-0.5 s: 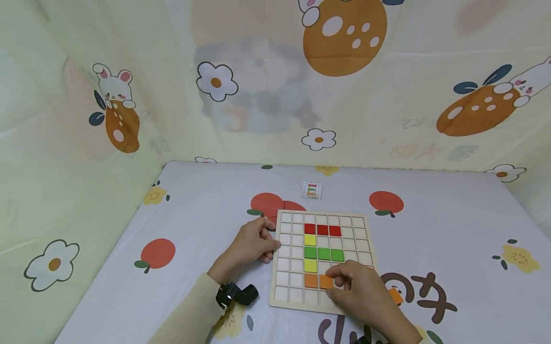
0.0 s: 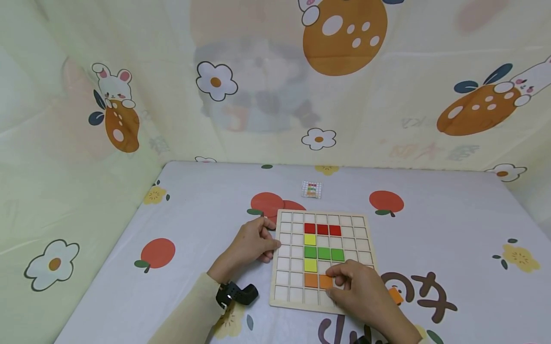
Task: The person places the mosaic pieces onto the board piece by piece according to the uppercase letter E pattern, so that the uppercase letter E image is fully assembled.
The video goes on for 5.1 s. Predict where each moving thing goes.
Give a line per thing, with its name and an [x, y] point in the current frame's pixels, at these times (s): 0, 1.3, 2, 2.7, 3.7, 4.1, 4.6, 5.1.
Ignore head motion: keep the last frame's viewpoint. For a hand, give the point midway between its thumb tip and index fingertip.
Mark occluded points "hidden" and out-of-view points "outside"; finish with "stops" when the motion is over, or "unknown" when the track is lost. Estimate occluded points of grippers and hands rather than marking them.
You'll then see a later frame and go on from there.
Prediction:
orange square mosaic tile: [395, 296] [394, 292] [394, 295] [393, 299] [349, 280] [343, 280] stops
right hand: [334, 281] [386, 279] [395, 291] [397, 297] [354, 279] stops

